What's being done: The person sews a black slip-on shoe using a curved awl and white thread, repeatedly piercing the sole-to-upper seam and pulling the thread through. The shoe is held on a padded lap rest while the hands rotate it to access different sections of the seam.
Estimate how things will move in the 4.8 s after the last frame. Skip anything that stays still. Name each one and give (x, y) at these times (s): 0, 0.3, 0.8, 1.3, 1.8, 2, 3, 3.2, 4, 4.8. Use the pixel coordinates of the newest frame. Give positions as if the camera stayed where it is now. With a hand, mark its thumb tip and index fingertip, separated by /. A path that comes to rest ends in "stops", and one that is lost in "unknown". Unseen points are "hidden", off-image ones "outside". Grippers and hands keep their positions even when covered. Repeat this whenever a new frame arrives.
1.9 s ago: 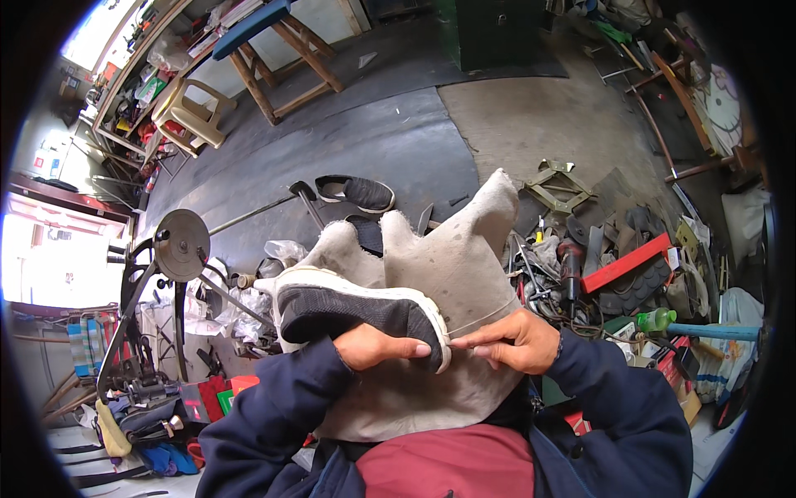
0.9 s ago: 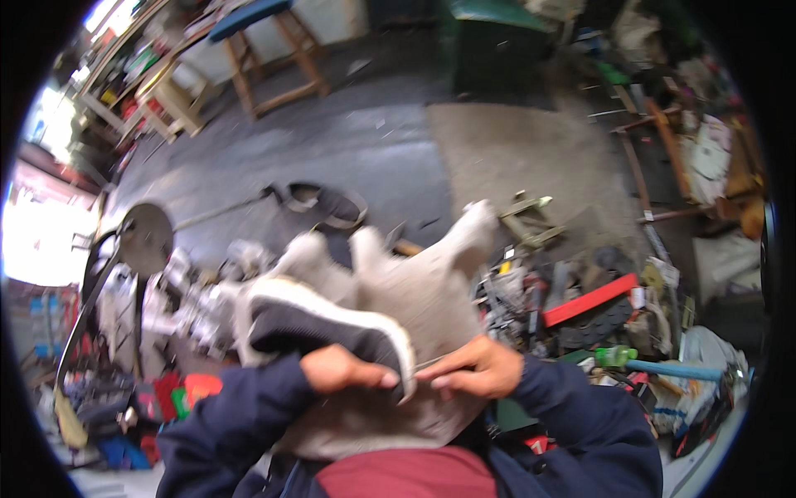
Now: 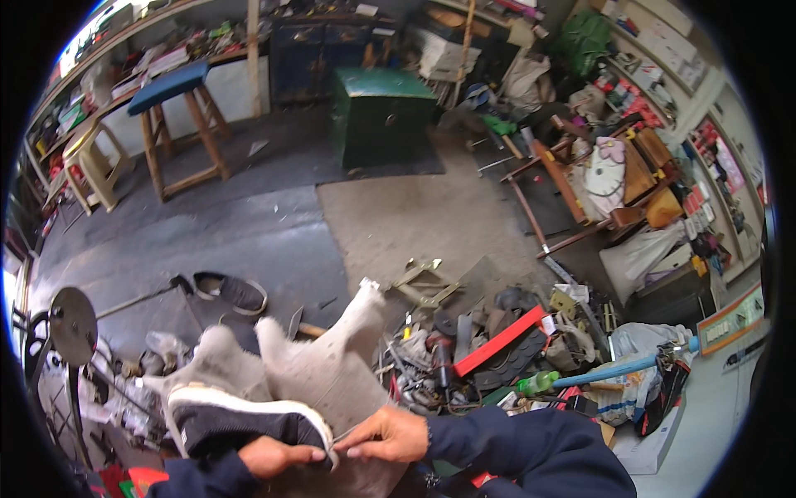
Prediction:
black slip-on shoe with white sole: (252, 421) (250, 420) (270, 416) (301, 445) (304, 445) (298, 450) (289, 435) (286, 438) (291, 438) (298, 441)
curved sewing awl: (348, 452) (344, 451) (372, 452) (401, 452) (396, 446) (396, 442) (393, 438) (394, 438) (410, 437) (419, 442)
white thread: hidden hidden hidden hidden hidden (173, 459) (189, 453) (187, 456) (191, 454) (205, 433)
left hand: (322, 455)/(325, 454) (316, 453)/(318, 453) (344, 452)/(340, 456) (317, 440)/(337, 439) (284, 453)/(288, 448) (267, 454)/(262, 453) (332, 447)/(350, 443) (326, 450)/(347, 451) (325, 444)/(341, 444) (316, 432)/(336, 435)
right hand: (352, 455)/(334, 450) (342, 452)/(329, 445) (359, 448)/(355, 450) (398, 455)/(390, 451) (393, 450)/(387, 444) (393, 447)/(387, 441) (389, 445)/(386, 437) (388, 444)/(383, 437) (394, 452)/(415, 430) (421, 440)/(431, 446)

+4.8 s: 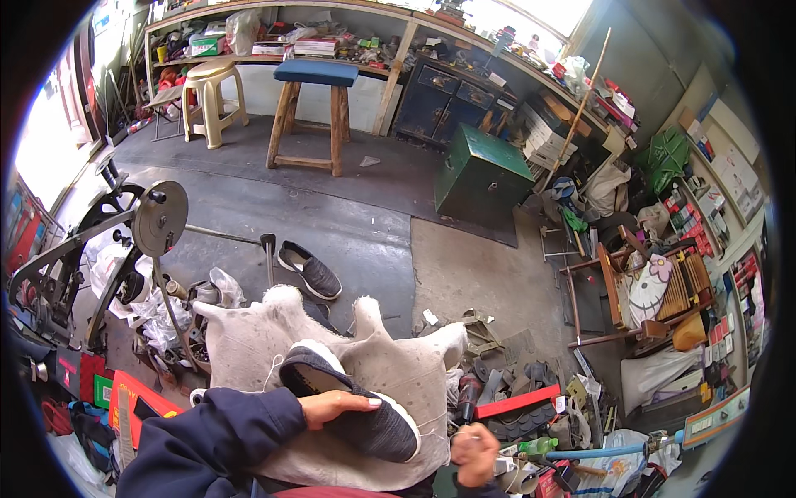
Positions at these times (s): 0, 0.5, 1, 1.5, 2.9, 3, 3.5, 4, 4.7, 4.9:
black slip-on shoe with white sole: (352, 408) (351, 403) (349, 402) (347, 398) (348, 396) (350, 395) (352, 391) (353, 392) (350, 403) (350, 401)
curved sewing awl: (458, 437) (438, 436) (441, 436) (418, 444) (413, 454) (412, 449) (459, 433) (463, 433) (416, 448) (414, 450)
white thread: (274, 369) (317, 402) (260, 387) (279, 400) (285, 391) (287, 391) (287, 389) (285, 389) (311, 371) (335, 376)
left hand: (380, 402)/(384, 415) (313, 407)/(279, 402) (364, 438)/(350, 433) (405, 456)/(416, 430) (399, 437)/(404, 433) (398, 428)/(402, 425) (398, 419)/(401, 417) (404, 418)/(402, 418) (254, 294)/(269, 301) (187, 254)/(202, 259)
right hand: (462, 434)/(464, 444) (397, 445)/(428, 441) (426, 440)/(432, 436) (428, 444)/(418, 466) (418, 461)/(406, 448) (416, 456)/(405, 440) (447, 431)/(445, 417) (461, 423)/(444, 435) (384, 457)/(414, 453) (383, 458)/(414, 457)

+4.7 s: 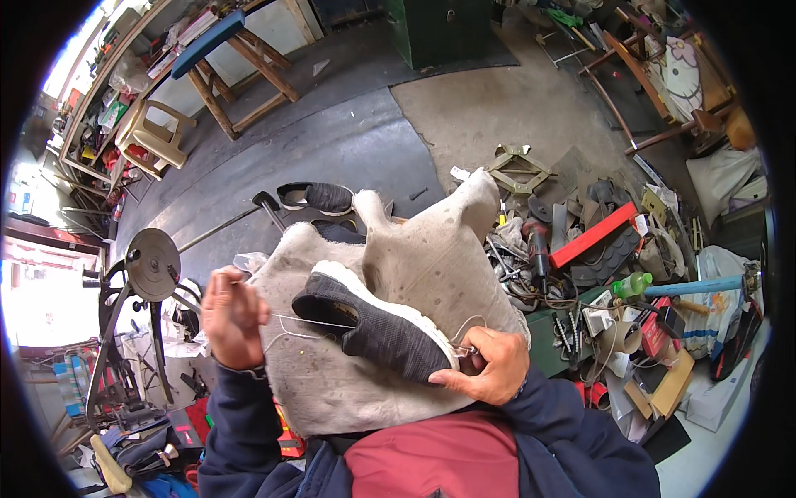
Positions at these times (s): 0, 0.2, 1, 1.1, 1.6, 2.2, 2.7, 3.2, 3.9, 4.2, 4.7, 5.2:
black slip-on shoe with white sole: (376, 327) (374, 326) (373, 326) (373, 326) (373, 323) (348, 299) (353, 297) (352, 296) (343, 304) (347, 301) stops
curved sewing awl: (471, 352) (470, 356) (472, 360) (472, 360) (479, 360) (468, 315) (462, 344) (457, 348) (452, 327) (455, 326) (459, 326) (462, 330)
white thread: (305, 320) (292, 330) (290, 331) (461, 285) stops
left hand: (217, 278)/(236, 274) (171, 281)/(183, 276) (175, 302)/(179, 314) (183, 309)/(174, 304) (394, 361)/(397, 348) (397, 324)/(403, 312) (393, 327)/(405, 304) (396, 328)/(408, 308) (421, 329)/(422, 329) (417, 325)/(424, 317) (412, 329)/(423, 311) (427, 322)/(430, 321)
right hand: (435, 379)/(473, 359) (435, 378)/(473, 364) (442, 380)/(476, 365) (442, 381)/(475, 363) (450, 385)/(473, 360) (448, 327)/(458, 315) (468, 360)/(453, 329) (467, 361)/(448, 331) (458, 336)/(436, 320) (464, 335)/(442, 319) (471, 336)/(447, 321) (470, 338)/(451, 319)

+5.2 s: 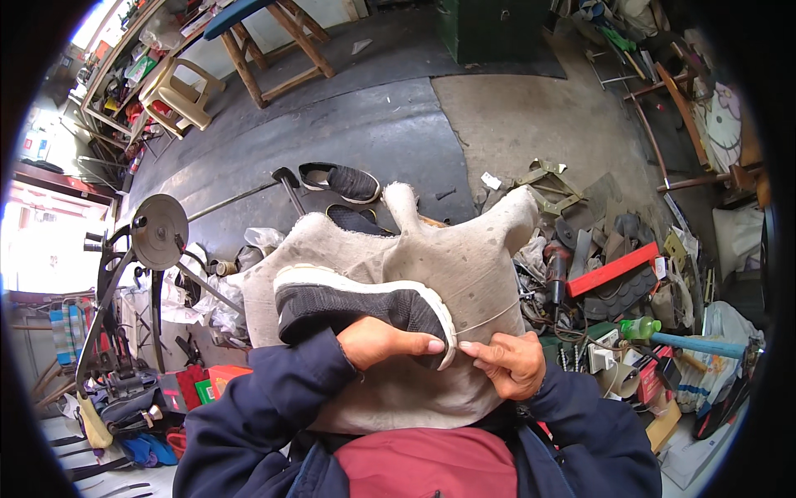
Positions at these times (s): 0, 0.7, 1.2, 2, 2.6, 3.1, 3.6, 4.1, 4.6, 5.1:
black slip-on shoe with white sole: (366, 309) (364, 310) (362, 311) (361, 312) (364, 313) (366, 310) (369, 304) (408, 322) (403, 333) (397, 339)
curved sewing awl: (473, 356) (474, 350) (473, 351) (476, 351) (473, 354) (476, 349) (480, 336) (525, 345) (527, 338) (512, 350)
white thread: (488, 320) (488, 320) (488, 320) (488, 320) (488, 320) (488, 320) (443, 333) (398, 343) (357, 351) (345, 349)
left hand: (440, 345)/(442, 341) (437, 348)/(444, 338) (441, 348)/(442, 343) (444, 347)/(447, 342) (443, 351)/(440, 353) (449, 343)/(451, 347) (463, 341)/(453, 348) (408, 300)/(433, 315) (371, 337)/(370, 333) (356, 319)/(361, 327)
right hand: (478, 363)/(464, 344) (484, 359)/(463, 343) (485, 360)/(463, 344) (486, 359)/(465, 344) (478, 364)/(458, 353) (476, 354)/(463, 343) (478, 343)/(474, 338) (524, 350)/(519, 345) (527, 347)/(520, 341) (513, 356)/(507, 349)

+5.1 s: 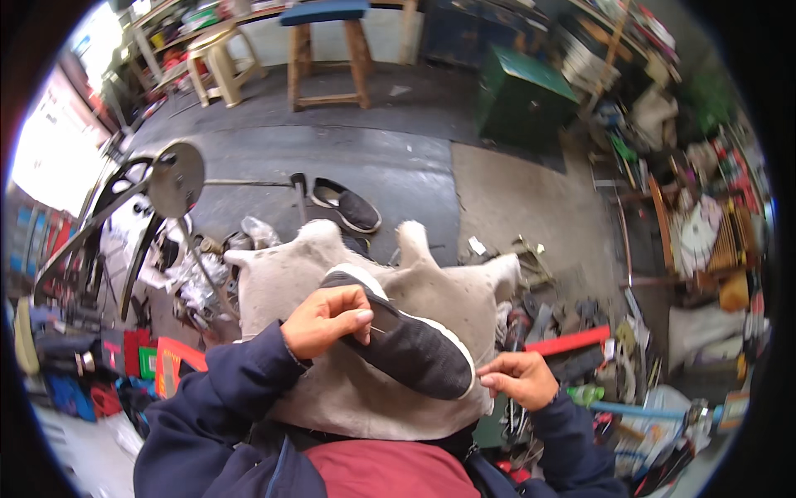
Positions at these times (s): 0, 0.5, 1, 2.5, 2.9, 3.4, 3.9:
curved sewing awl: (484, 376) (479, 378) (477, 381) (476, 379) (480, 377) (486, 389) (461, 394)
white thread: (376, 330) (486, 352) (483, 355) (482, 354) (300, 300) (491, 352) (472, 361)
left hand: (371, 315)/(369, 325) (432, 345)/(444, 351) (439, 349)/(438, 357) (405, 333)/(409, 350) (236, 259)/(224, 275) (453, 380)/(473, 361) (444, 388)/(452, 370)
right hand: (485, 381)/(479, 376) (477, 381)/(471, 378) (475, 383)/(472, 377) (441, 387)/(468, 384) (442, 385)/(473, 376) (476, 395)/(469, 400) (468, 394)/(458, 415)

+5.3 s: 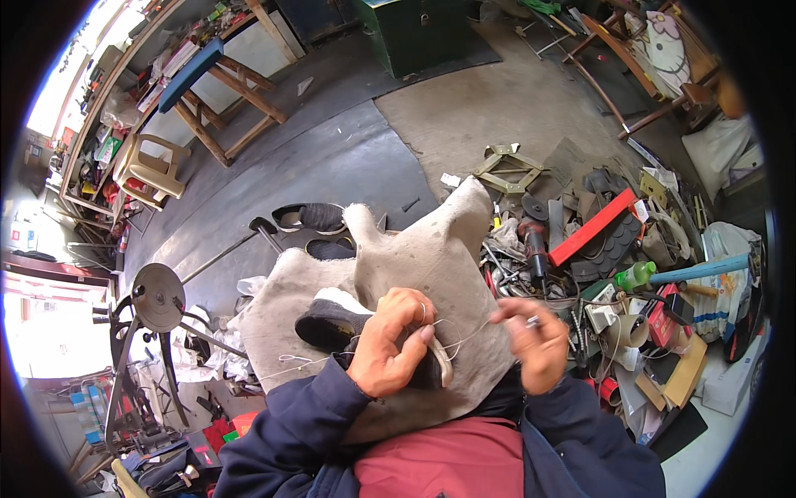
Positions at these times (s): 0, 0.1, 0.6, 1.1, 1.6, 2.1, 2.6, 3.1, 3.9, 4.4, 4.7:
black slip-on shoe with white sole: (361, 334) (360, 335) (358, 339) (373, 343) (372, 343) (371, 337) (371, 339) (388, 339) (374, 336) stops
curved sewing awl: (530, 322) (487, 340) (513, 314) (488, 355) (486, 353) (480, 364) (479, 358) (495, 338) (497, 348) (487, 364) (486, 354)
white thread: (460, 341) (451, 339) (458, 339) (288, 353) (303, 364) (320, 350) (307, 359) (291, 356) stops
left hand: (425, 334)/(424, 328) (427, 332)/(424, 327) (418, 313)/(424, 312) (218, 321)/(237, 319) (257, 367)/(256, 367) (241, 316)/(258, 335) (230, 327)/(244, 344) (210, 363)/(195, 349) (453, 378)/(450, 308) (456, 367)/(452, 312) (455, 366)/(457, 311)
right hand: (511, 326)/(504, 308) (474, 352)/(469, 332) (514, 313)/(499, 343) (446, 375)/(473, 350) (445, 374)/(474, 351) (441, 377)/(480, 367) (442, 367)/(476, 359) (459, 356)/(484, 342) (505, 358)/(489, 328) (498, 379)/(475, 347) (504, 361)/(476, 349)

